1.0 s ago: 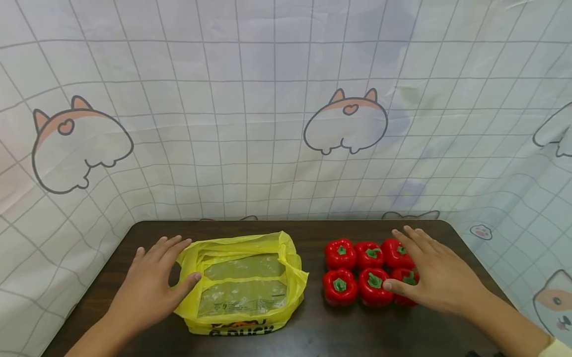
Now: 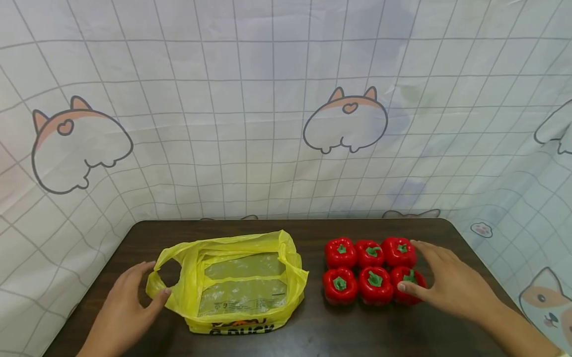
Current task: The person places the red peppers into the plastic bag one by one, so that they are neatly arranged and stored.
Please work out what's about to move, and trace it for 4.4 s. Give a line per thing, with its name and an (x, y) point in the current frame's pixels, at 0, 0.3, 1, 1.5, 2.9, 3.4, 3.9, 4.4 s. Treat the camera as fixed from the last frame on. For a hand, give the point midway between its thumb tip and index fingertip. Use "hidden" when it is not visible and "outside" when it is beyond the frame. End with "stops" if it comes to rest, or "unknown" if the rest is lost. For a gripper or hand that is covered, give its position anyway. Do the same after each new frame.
red bell pepper: (408, 285) (408, 285) (408, 285) (408, 284) (412, 272) (381, 264) (350, 264) (326, 270)
left hand: (169, 272) (163, 272) (163, 284) (170, 290) (175, 290) stops
right hand: (399, 259) (401, 263) (403, 274) (404, 279) (406, 267) (377, 258) (348, 258) (324, 264)

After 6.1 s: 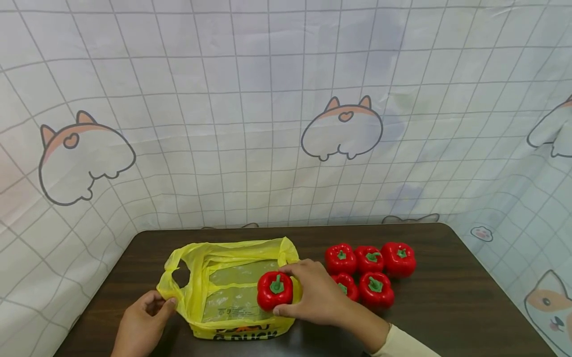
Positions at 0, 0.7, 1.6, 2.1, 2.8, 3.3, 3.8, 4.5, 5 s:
right hand: (276, 285) (275, 290) (278, 285) (304, 272) (346, 262) (371, 252) (385, 250) (391, 251) (393, 251)

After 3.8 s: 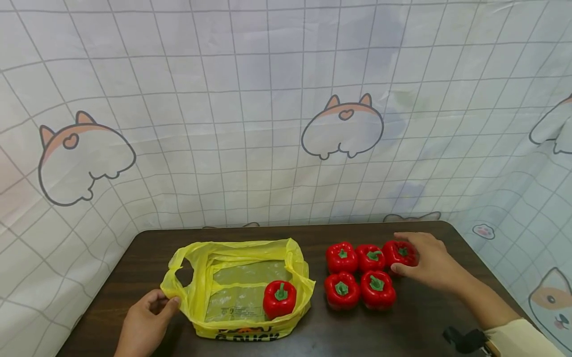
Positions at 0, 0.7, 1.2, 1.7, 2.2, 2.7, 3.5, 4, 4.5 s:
red bell pepper: (400, 256) (400, 256) (400, 256) (404, 248) (399, 233) (375, 229) (337, 229) (310, 229) (286, 233)
right hand: (387, 248) (392, 250) (394, 249) (400, 241) (395, 225) (372, 222) (336, 222) (311, 223) (289, 226)

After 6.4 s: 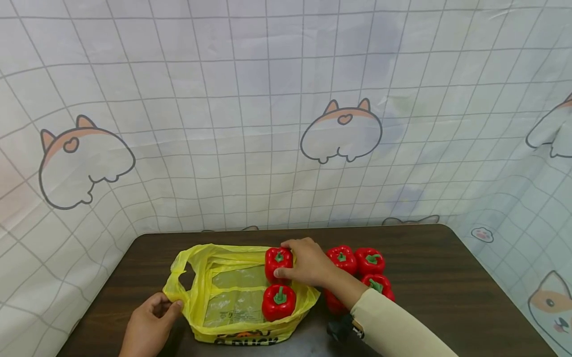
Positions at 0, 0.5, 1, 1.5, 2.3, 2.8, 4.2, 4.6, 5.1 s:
red bell pepper: (379, 286) (379, 286) (379, 286) (379, 286) (379, 286) (379, 286) (372, 277) (357, 269) (334, 270)
right hand: (278, 256) (277, 255) (285, 248) (308, 247) (349, 266) (367, 280) (371, 272) (354, 263) (330, 260)

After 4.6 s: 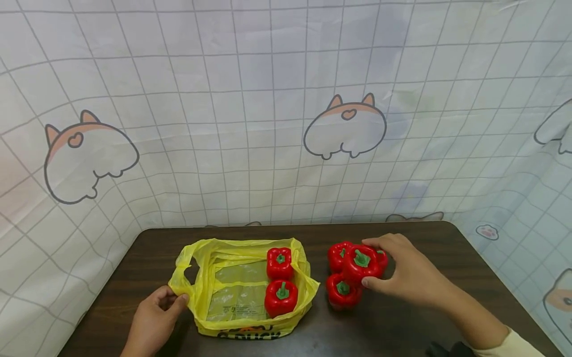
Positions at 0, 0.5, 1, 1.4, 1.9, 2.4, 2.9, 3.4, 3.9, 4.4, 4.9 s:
red bell pepper: (363, 266) (336, 263) (308, 267) (288, 270) (268, 276) (255, 282) (250, 288) (247, 294) (244, 298) (248, 301) (248, 301)
right hand: (357, 259) (333, 256) (307, 259) (288, 263) (268, 266) (256, 272) (251, 280) (247, 284) (244, 289) (248, 291) (260, 277)

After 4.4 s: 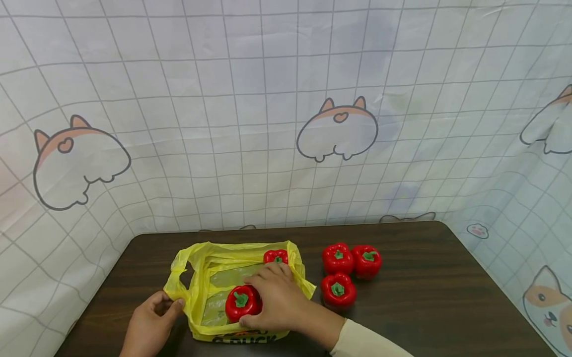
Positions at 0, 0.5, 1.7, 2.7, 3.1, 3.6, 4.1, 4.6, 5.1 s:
red bell pepper: (366, 261) (366, 261) (366, 261) (366, 261) (366, 261) (365, 262) (368, 264) (367, 250) (354, 240)
right hand: (242, 295) (255, 280) (319, 254) (359, 254) (362, 254) (363, 255) (365, 256) (365, 241) (353, 232)

